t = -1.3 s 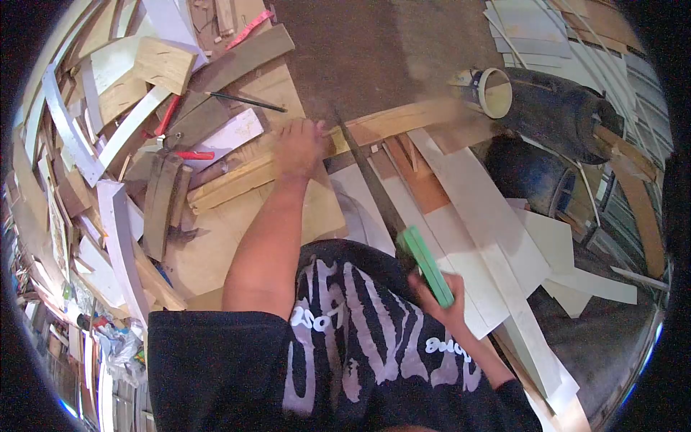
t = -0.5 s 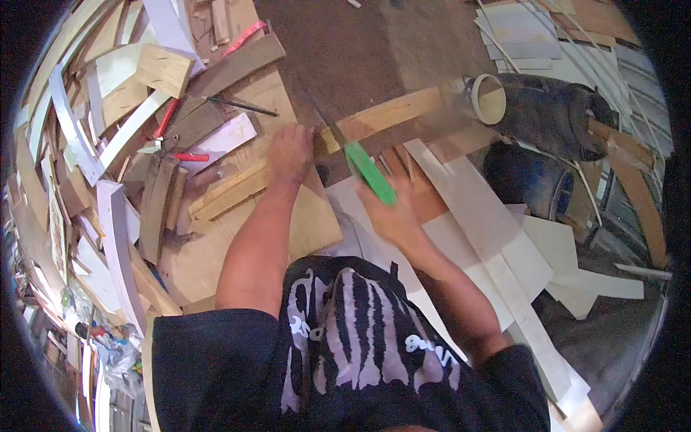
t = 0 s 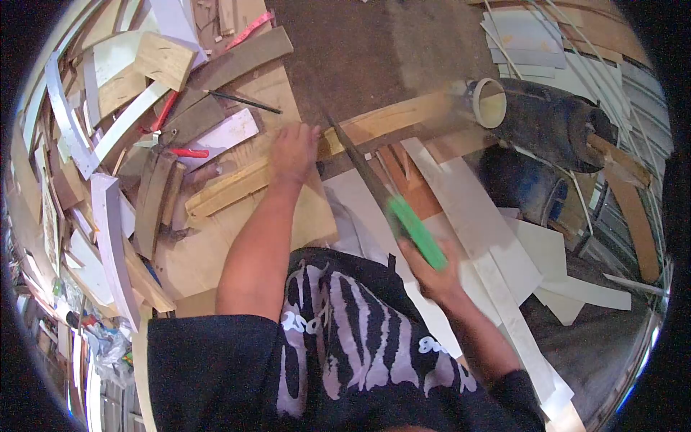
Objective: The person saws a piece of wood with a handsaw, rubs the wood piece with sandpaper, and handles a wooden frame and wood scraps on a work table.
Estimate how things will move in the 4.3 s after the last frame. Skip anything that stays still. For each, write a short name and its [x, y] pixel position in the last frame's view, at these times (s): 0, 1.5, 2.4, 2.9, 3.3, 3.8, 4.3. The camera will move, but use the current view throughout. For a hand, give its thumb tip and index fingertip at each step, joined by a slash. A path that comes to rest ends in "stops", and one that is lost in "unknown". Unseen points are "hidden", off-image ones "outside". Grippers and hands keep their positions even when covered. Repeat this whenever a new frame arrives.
handsaw with green handle: [391, 201] [345, 132] [395, 216] [386, 200] [397, 210] [332, 120] [353, 153]
right hand: [398, 243]/[402, 255] [356, 165]/[362, 171] [407, 250]/[410, 257] [393, 237]/[399, 240] [419, 252]/[429, 255] [340, 146]/[354, 150] [370, 183]/[376, 188]

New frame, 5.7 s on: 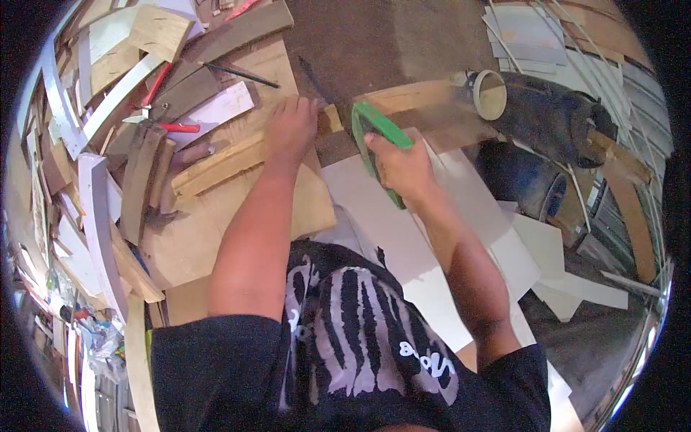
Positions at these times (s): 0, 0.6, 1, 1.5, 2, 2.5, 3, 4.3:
handsaw with green handle: [360, 119] [340, 95] [410, 194] [353, 117] [348, 105] [354, 113] [391, 183] [386, 183]
right hand: [374, 150]/[380, 160] [354, 123]/[360, 135] [433, 258]/[432, 262] [375, 164]/[381, 170] [370, 141]/[378, 154] [375, 145]/[383, 151] [409, 223]/[407, 224] [407, 230]/[408, 230]

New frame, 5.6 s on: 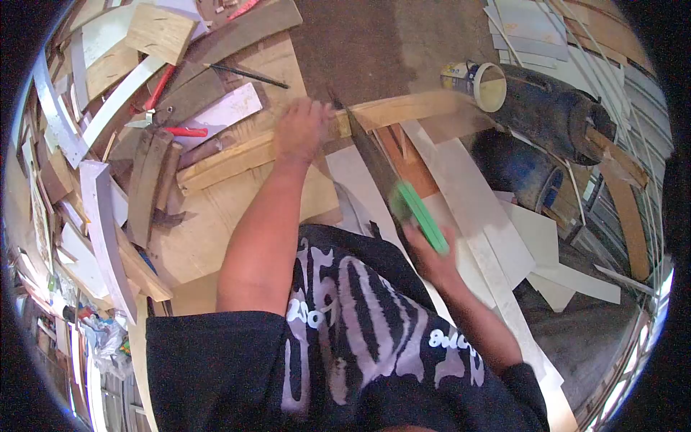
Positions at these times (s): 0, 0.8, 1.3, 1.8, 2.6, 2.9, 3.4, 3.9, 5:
handsaw with green handle: [391, 186] [395, 156] [397, 131] [204, 94] [194, 102] stops
long wooden beam: [257, 151] [261, 151] [266, 176] [246, 205] [245, 169] [250, 161] [157, 76] [173, 67] [173, 67]
left hand: [327, 109]/[314, 113] [329, 106]/[315, 109] [299, 157]/[292, 158] [272, 205]/[276, 195] [274, 194]/[282, 183] [275, 183]/[284, 171] [250, 160]/[248, 155] [312, 164]/[311, 159] [386, 89]/[386, 93]
right hand: [402, 225]/[402, 233] [394, 194]/[391, 203] [414, 184]/[420, 188] [289, 160]/[288, 152] [298, 168]/[267, 146] [313, 147]/[273, 134] [207, 69]/[173, 48] [313, 82]/[290, 59] [392, 81]/[396, 79]

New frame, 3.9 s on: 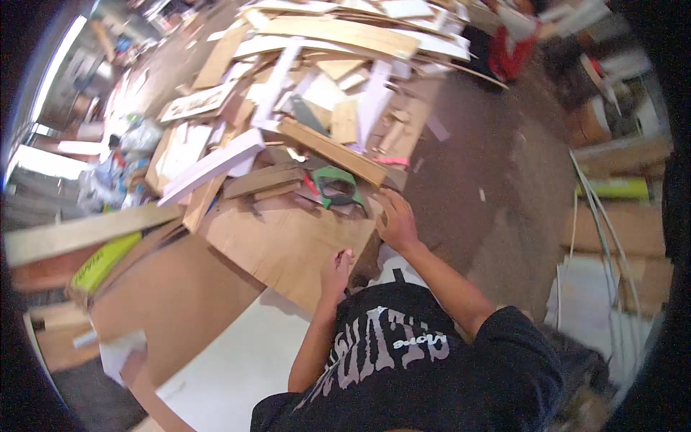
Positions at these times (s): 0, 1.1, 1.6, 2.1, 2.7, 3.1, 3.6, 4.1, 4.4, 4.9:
short wooden beam piece: [432, 254] [432, 254] [437, 251] [462, 255] [469, 314] [330, 330] [269, 292] [245, 224] [263, 222] [275, 216]
reddish-brown sandpaper: hidden hidden hidden hidden hidden [302, 205] [302, 205] [287, 198] [301, 214] [286, 226]
left hand: [348, 251]/[349, 252] [428, 276]/[426, 280] [411, 261]/[410, 262] [439, 271]/[433, 256] [468, 317]/[463, 295] [348, 334]/[323, 308] [281, 294]/[269, 278] [252, 231]/[249, 225] [272, 224]/[262, 220] [275, 218]/[272, 211]
right hand: [381, 213]/[380, 194] [439, 277]/[442, 278] [427, 253]/[429, 259] [462, 253]/[454, 254] [474, 293]/[456, 305] [357, 333]/[361, 300] [293, 300]/[282, 276] [295, 212]/[301, 197] [299, 223]/[311, 220] [287, 237]/[294, 233]

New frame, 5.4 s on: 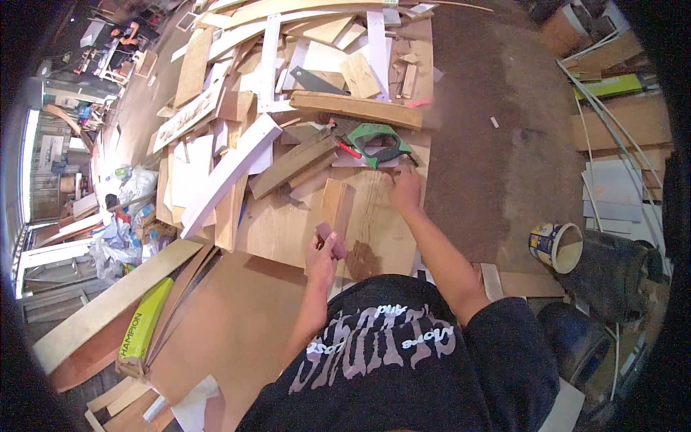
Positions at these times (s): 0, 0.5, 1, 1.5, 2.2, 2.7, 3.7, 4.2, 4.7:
reddish-brown sandpaper: [331, 240] [343, 238] [332, 229] [329, 233] [380, 251] [396, 269] [429, 257] [435, 264] [436, 255]
small white board strip: [350, 159] [353, 158] [365, 183] [367, 194] [415, 252] [434, 260] [444, 282] [441, 293] [439, 287]
left hand: [335, 234]/[330, 229] [344, 236]/[338, 230] [331, 231]/[329, 223] [326, 233]/[328, 221] [369, 264]/[358, 237] [386, 270]/[371, 263] [427, 260]/[415, 249] [427, 267]/[415, 263] [426, 268]/[417, 254]
right hand: [388, 179]/[399, 166] [379, 166]/[398, 151] [377, 206]/[399, 187] [377, 219]/[385, 200] [427, 278]/[425, 242] [450, 283]/[450, 249] [445, 269]/[442, 242] [440, 264]/[437, 234] [447, 249]/[437, 223]

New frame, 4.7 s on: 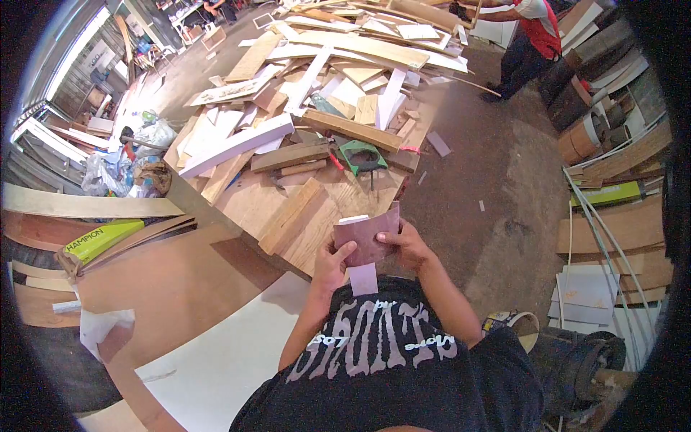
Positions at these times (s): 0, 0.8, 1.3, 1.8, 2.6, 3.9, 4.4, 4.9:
short wooden beam piece: [293, 217] [293, 217] [293, 217] [293, 217] [293, 217] [300, 194] [296, 199] [265, 191]
reddish-brown sandpaper: [366, 237] [352, 236] [352, 244] [354, 237] [342, 258] [337, 220] [369, 225] [345, 203]
small white board strip: [362, 272] [358, 275] [362, 276] [366, 270] [350, 290] [323, 251] [340, 252] [321, 236]
left hand: [353, 242]/[351, 232] [354, 248]/[342, 243] [333, 246]/[321, 243] [336, 264]/[327, 250] [342, 258]/[329, 251] [311, 211]/[293, 193] [303, 215]/[295, 186] [267, 191]/[265, 167]
right hand: [377, 236]/[378, 221] [356, 255]/[358, 236] [358, 256]/[357, 240] [357, 248]/[364, 230] [359, 251]/[347, 247] [350, 211]/[333, 212] [383, 221]/[375, 209] [364, 195]/[343, 191]

